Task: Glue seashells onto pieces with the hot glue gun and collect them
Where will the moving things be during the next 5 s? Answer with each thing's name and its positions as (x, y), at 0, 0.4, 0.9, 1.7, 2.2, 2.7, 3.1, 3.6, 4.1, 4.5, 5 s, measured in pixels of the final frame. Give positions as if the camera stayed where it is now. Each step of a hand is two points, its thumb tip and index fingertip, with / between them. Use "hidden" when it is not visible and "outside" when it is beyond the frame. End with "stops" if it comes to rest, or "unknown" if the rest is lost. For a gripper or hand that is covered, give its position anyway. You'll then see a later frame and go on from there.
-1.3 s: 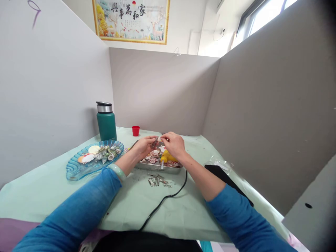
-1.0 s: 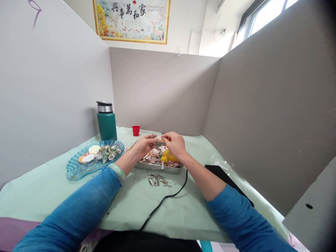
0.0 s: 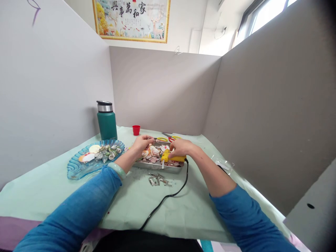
yellow hot glue gun: (167, 156) (167, 156) (171, 126) (171, 141) stops
right hand: (169, 157)/(172, 154) (172, 166)/(172, 158) (170, 132)/(170, 133) (167, 150)/(170, 148) stops

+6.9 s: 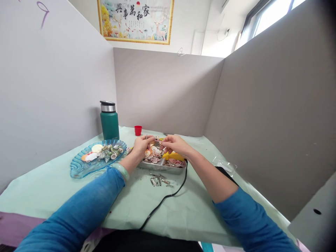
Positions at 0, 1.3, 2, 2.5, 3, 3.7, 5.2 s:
small shell on metal clip: (156, 139) (163, 141) (163, 142) (164, 141) (164, 142) stops
left hand: (156, 138)/(153, 139) (164, 142)/(163, 143) (164, 143)/(162, 145) (164, 143)/(162, 145) (165, 144)/(162, 145) (164, 141)/(161, 143) (165, 144)/(164, 143)
right hand: (162, 144)/(163, 144) (166, 140)/(164, 142) (166, 140)/(164, 142) (166, 141)/(165, 142) (165, 141)/(164, 143) (168, 144)/(167, 146) (170, 143)/(169, 145)

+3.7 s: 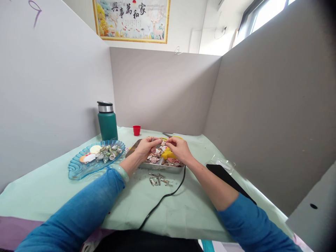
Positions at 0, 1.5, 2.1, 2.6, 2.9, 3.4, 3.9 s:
small shell on metal clip: (163, 142) (165, 141) (164, 142) (163, 142) (160, 139) (135, 136) (118, 143)
left hand: (162, 141)/(160, 143) (164, 143)/(162, 142) (164, 144)/(162, 143) (163, 143)/(161, 143) (160, 141)/(159, 140) (134, 138)/(136, 137) (119, 145)/(120, 142)
right hand: (167, 143)/(166, 145) (168, 142)/(168, 144) (168, 144)/(167, 146) (168, 144)/(166, 145) (173, 142)/(171, 144) (182, 137)/(189, 151) (172, 147)/(180, 157)

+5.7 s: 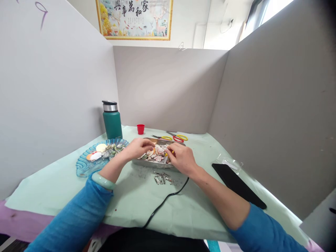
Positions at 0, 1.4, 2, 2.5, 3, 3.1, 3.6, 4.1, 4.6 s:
yellow hot glue gun: (169, 152) hidden (172, 151) (172, 149) (192, 134) (191, 135) (188, 137) (195, 133) (198, 133)
left hand: (154, 149)/(156, 149) (164, 150)/(161, 152) (156, 147)/(155, 148) (153, 151)/(154, 152) (157, 154)/(160, 155) (155, 156)/(158, 157) (157, 152)/(157, 153) (167, 146)/(171, 146) (178, 155)/(178, 152)
right hand: (166, 150)/(167, 152) (165, 152)/(163, 153) (172, 156)/(176, 151) (178, 153)/(179, 152) (188, 139)/(189, 143) (187, 140)/(188, 143) (183, 143)/(185, 147) (189, 140)/(190, 142) (189, 140)/(191, 141)

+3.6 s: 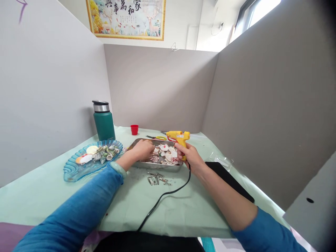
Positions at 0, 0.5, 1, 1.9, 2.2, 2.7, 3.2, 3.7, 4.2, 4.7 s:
yellow hot glue gun: (180, 137) (187, 133) (188, 133) (176, 131) (172, 134) (175, 133) (176, 134) (171, 141) stops
flat white seashell: hidden hidden (177, 146) (163, 147) (160, 143) (164, 146) (156, 141) (150, 134) stops
left hand: (151, 152)/(151, 154) (160, 147)/(164, 147) (172, 155)/(172, 152) (164, 143)/(163, 148) (161, 139)/(161, 144) (166, 145)/(164, 148) (159, 139)/(157, 141) (150, 133)/(150, 134) stops
right hand: (176, 144)/(178, 147) (181, 140)/(183, 142) (182, 140)/(183, 141) (168, 140)/(171, 139) (165, 144)/(169, 143) (168, 143)/(171, 144) (169, 141)/(170, 140) (163, 146)/(164, 153) stops

